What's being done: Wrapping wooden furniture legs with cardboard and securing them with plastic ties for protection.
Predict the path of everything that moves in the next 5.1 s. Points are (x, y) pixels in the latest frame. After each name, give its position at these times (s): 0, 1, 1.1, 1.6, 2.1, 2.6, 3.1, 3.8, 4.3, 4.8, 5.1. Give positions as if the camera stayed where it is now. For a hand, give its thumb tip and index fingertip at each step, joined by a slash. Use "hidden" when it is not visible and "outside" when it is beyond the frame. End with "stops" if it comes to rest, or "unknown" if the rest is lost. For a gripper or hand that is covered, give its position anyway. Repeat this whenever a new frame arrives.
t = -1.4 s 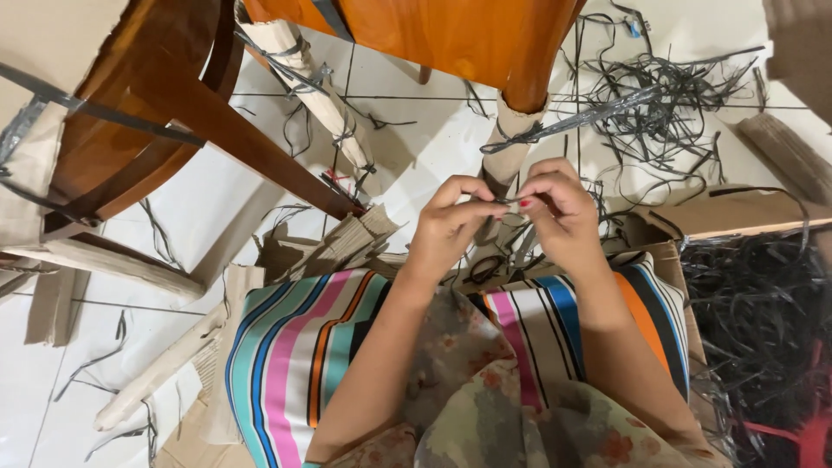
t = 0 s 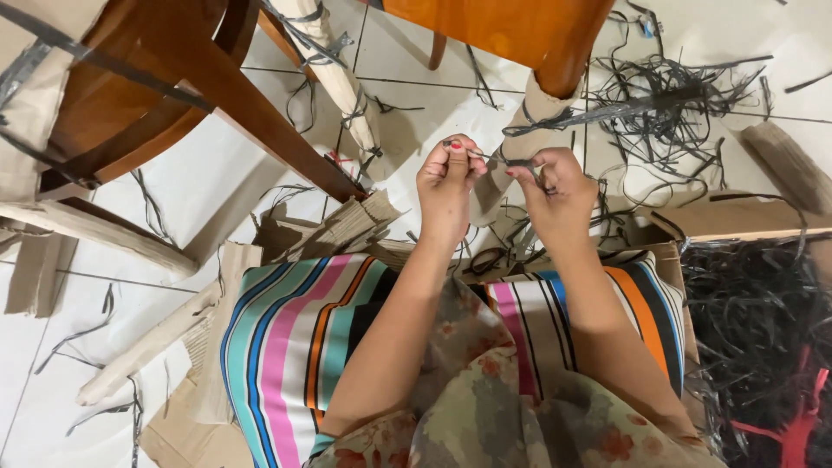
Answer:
black plastic tie strip: (501, 160) (510, 164) (515, 165) (525, 171) (529, 172) (531, 169) (525, 167) (525, 166) (520, 165) (514, 159) (509, 161)
left hand: (455, 142)/(473, 148) (498, 161)/(498, 166) (498, 160)/(498, 165) (497, 166)/(498, 163) (499, 161)/(502, 163) (497, 160)/(500, 166) (507, 162)/(504, 165) (510, 165)/(520, 160) (514, 173)/(518, 171) (508, 167)/(515, 165) (508, 185)/(501, 164)
right hand: (515, 164)/(536, 169) (538, 167)/(541, 162) (597, 158)/(587, 162) (566, 201)/(563, 197) (603, 211)/(605, 229) (633, 144)/(641, 134) (527, 174)/(532, 168) (534, 192)/(525, 186) (522, 171)/(523, 168) (516, 165)/(518, 166) (523, 164)/(521, 161)

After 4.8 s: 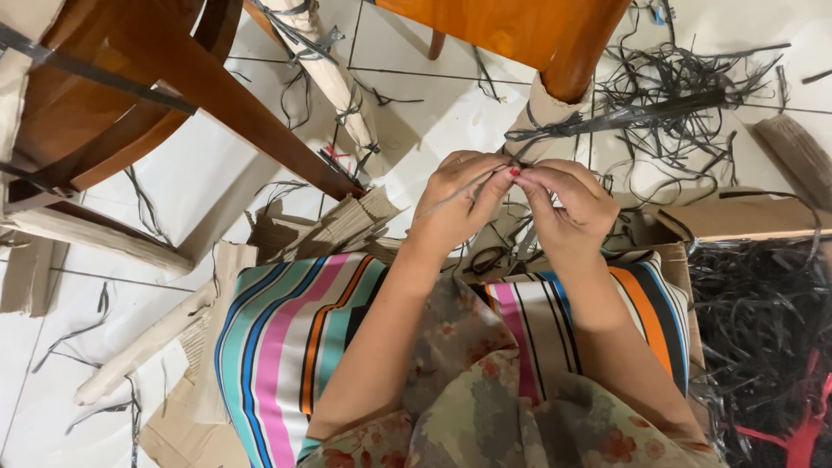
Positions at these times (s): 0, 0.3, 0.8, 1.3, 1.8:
black plastic tie strip: (516, 162) (511, 165) (507, 168) (509, 173) (505, 181)
left hand: (510, 171)/(517, 168) (510, 189)/(503, 168) (506, 188)/(499, 165) (504, 184)/(467, 147) (496, 195)/(460, 174)
right hand: (518, 170)/(521, 171) (526, 168)/(524, 165) (520, 180)/(517, 171) (518, 180)/(518, 181) (517, 183)/(515, 188)

